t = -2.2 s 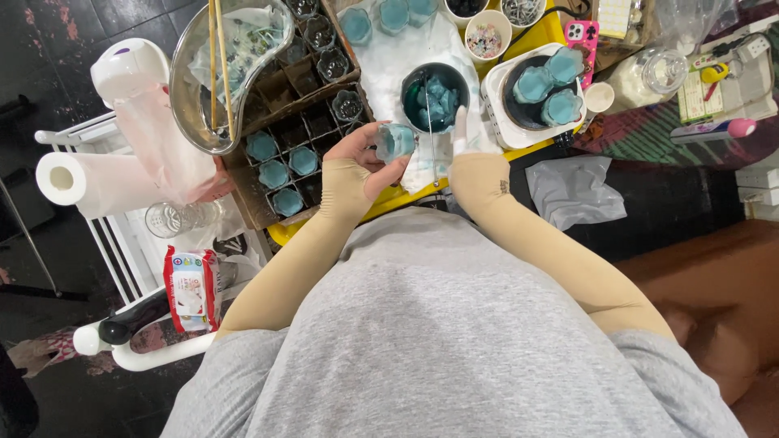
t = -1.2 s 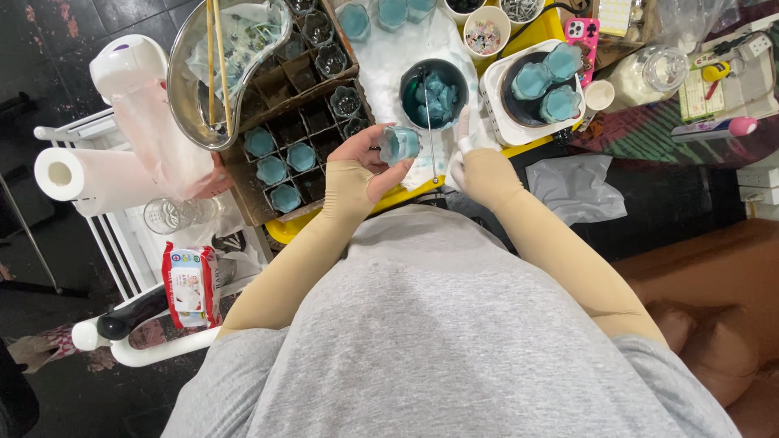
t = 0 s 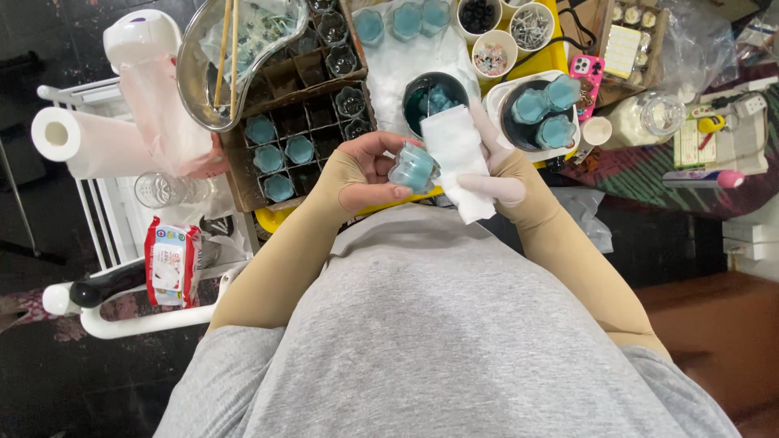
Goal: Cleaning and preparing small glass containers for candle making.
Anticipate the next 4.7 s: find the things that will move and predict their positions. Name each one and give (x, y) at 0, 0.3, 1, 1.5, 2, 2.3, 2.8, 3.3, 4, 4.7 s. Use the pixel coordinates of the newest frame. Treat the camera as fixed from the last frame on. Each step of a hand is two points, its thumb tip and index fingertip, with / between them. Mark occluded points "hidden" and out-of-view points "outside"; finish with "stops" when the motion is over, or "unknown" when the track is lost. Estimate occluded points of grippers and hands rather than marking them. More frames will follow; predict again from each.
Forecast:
small fluted glass of blue wax: (413, 169) (403, 169) (398, 161) (409, 152) (427, 187) (437, 189) (416, 172) (366, 64) (358, 59) (358, 59)
small fluted glass of blue wax: (299, 150) (299, 150) (299, 150) (299, 150) (299, 150) (299, 150) (299, 150) (299, 150) (289, 146) (279, 142)
folded white wipe: (458, 158) (445, 163) (442, 125) (411, 197) (445, 129) (426, 142) (449, 187) (475, 178) (460, 159) (416, 150)
left hand: (404, 192)/(414, 148) (396, 197)/(406, 137) (412, 185)/(398, 141) (403, 171)/(405, 145) (432, 211)/(432, 169) (441, 210)/(438, 172) (428, 189)/(418, 151) (375, 90)/(359, 57) (312, 122)/(289, 107) (301, 157)/(273, 150)
right hand: (465, 182)/(467, 107) (451, 173)/(471, 99) (450, 171)/(497, 105) (449, 198)/(428, 182) (438, 180)/(448, 140) (429, 181)/(450, 128) (477, 152)/(444, 176) (494, 172)/(479, 182) (467, 168)/(453, 158) (424, 162)/(413, 156)

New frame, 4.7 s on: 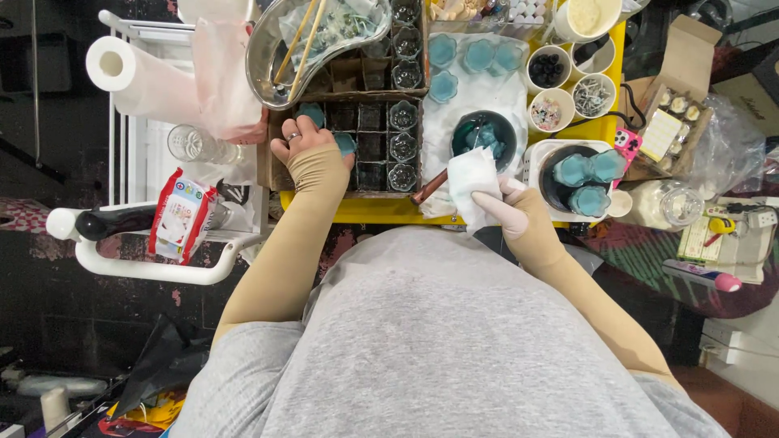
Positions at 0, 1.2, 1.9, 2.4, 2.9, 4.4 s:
small fluted glass of blue wax: (343, 144) (466, 156) (508, 171) (505, 180) (511, 175) (493, 162)
folded white wipe: (473, 185) (493, 219) (491, 231) (474, 237) (504, 240) (484, 223)
left hand: (348, 160)/(325, 147) (429, 164)/(440, 133) (476, 188)/(479, 144) (479, 196)/(478, 151) (480, 193)/(481, 149) (459, 177)/(454, 137)
right hand: (479, 198)/(468, 189) (502, 228)/(509, 185) (475, 226)/(523, 165) (465, 231)/(499, 168) (529, 220)/(525, 170) (483, 201)/(518, 158)

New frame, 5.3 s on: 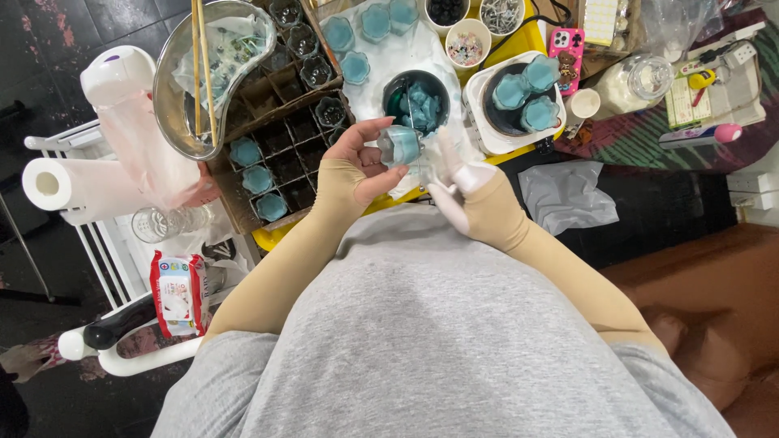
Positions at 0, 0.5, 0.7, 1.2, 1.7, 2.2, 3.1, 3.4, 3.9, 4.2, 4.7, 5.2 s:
small fluted glass of blue wax: (399, 146) (408, 151) (416, 156) (410, 160) (413, 159) (393, 152) (383, 160) (403, 167) (403, 166) (405, 170) (404, 175) (387, 162)
folded white wipe: (446, 195) (427, 197) (428, 206) (434, 211) (430, 212) (449, 182) (455, 191) (444, 214) (448, 217) (463, 210) (470, 213) (474, 204)
left hand: (401, 169)/(391, 123) (415, 174)/(404, 129) (418, 179)/(408, 136) (415, 184)/(406, 141) (417, 182)/(409, 140) (391, 177)/(385, 135) (377, 184)/(374, 138) (394, 196)/(392, 146) (405, 187)/(393, 152) (399, 193)/(398, 167) (393, 187)/(402, 174) (378, 183)/(389, 168)
right hand: (438, 186)/(449, 122) (423, 196)/(424, 132) (431, 202)/(417, 151) (430, 198)/(424, 141) (425, 200)/(411, 151) (453, 166)/(455, 119) (453, 172)/(454, 130) (444, 188)/(422, 139) (446, 189)/(423, 183) (465, 176)/(428, 156) (467, 174)/(425, 163) (480, 167)/(436, 144)

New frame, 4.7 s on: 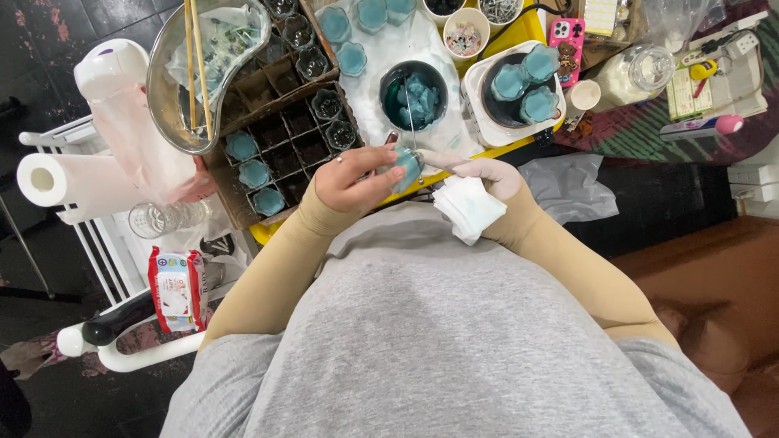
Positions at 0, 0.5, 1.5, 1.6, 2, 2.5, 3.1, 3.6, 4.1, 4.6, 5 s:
small fluted glass of blue wax: (402, 168) (384, 155) (374, 156) (371, 153) (374, 147) (406, 163) (421, 165) (390, 147) (391, 153) (387, 156) (384, 155)
folded white wipe: (469, 207) (473, 198) (446, 186) (453, 186) (439, 172) (444, 141) (438, 190) (450, 156) (424, 158) (444, 159) (445, 151)
left hand: (391, 181)/(399, 167) (376, 177)/(386, 161) (381, 178)/(359, 141) (372, 176)/(357, 134) (359, 160)/(376, 124) (399, 188)/(397, 141) (428, 189)/(414, 148) (393, 168)/(375, 125) (374, 150)/(394, 138) (373, 156)/(386, 135) (369, 159)/(382, 133)
right hand: (466, 167)/(423, 156) (479, 160)/(435, 137) (442, 166)/(445, 142) (450, 166)/(462, 118) (442, 174)/(436, 121) (450, 155)/(448, 112) (448, 145)/(429, 117) (464, 142)/(451, 116) (446, 164)/(450, 107) (464, 145)/(467, 95) (454, 153)/(447, 108)

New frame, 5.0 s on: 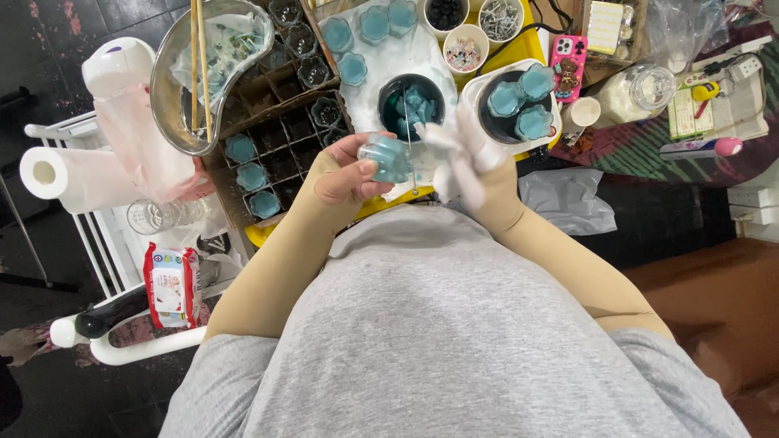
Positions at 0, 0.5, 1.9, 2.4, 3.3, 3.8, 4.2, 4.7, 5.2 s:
small fluted glass of blue wax: (386, 158) (419, 170) (406, 49) (390, 58) stops
small fluted glass of blue wax: (264, 204) (264, 204) hidden hidden (272, 189) (269, 190) (263, 197) (342, 185) (397, 165)
folded white wipe: (446, 156) (436, 178) (513, 176) (472, 158) (419, 161) (429, 160) (429, 167) (426, 167) (439, 181)
left hand: (371, 161)/(385, 137) (418, 192)/(415, 155) (409, 74)/(385, 21) (327, 131)/(307, 116) (288, 197)/(254, 199) (287, 201)/(256, 203) (283, 209)/(242, 206) (336, 201)/(332, 170) (395, 182)/(392, 137)
right hand: (454, 159)/(449, 114) (429, 156)/(411, 130) (520, 145)/(492, 147) (480, 158)/(451, 127) (428, 160)/(403, 136) (440, 156)/(413, 132) (438, 168)/(422, 160) (434, 156)/(412, 128) (442, 169)/(425, 134)

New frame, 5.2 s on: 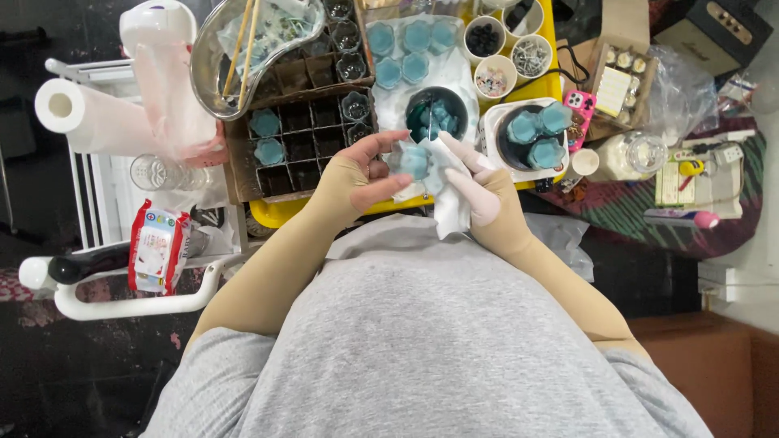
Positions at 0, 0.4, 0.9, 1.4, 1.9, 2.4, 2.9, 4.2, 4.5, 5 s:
small fluted glass of blue wax: (411, 162) (418, 165) (415, 156) (414, 157) (420, 164) (428, 154) (406, 159) (424, 159) stops
folded white wipe: (448, 185) (453, 190) (424, 219) (422, 224) (423, 230) (464, 227) hidden (426, 226) (428, 220) (460, 220)
left hand: (406, 179)/(408, 137) (424, 192)/(421, 145) (425, 178)/(414, 143) (423, 180)/(415, 145) (425, 186)/(419, 150) (438, 176)/(430, 139) (417, 177)/(402, 140) (430, 178)/(424, 135) (423, 186)/(425, 132) (421, 187)/(424, 137)
right hand: (453, 173)/(441, 138) (463, 184)/(447, 158) (438, 213)/(446, 145) (435, 218)/(438, 153) (435, 222)/(430, 166) (473, 217)/(461, 153) (456, 188)/(469, 131) (432, 225)/(450, 151) (434, 216)/(449, 152) (461, 208)/(453, 152)

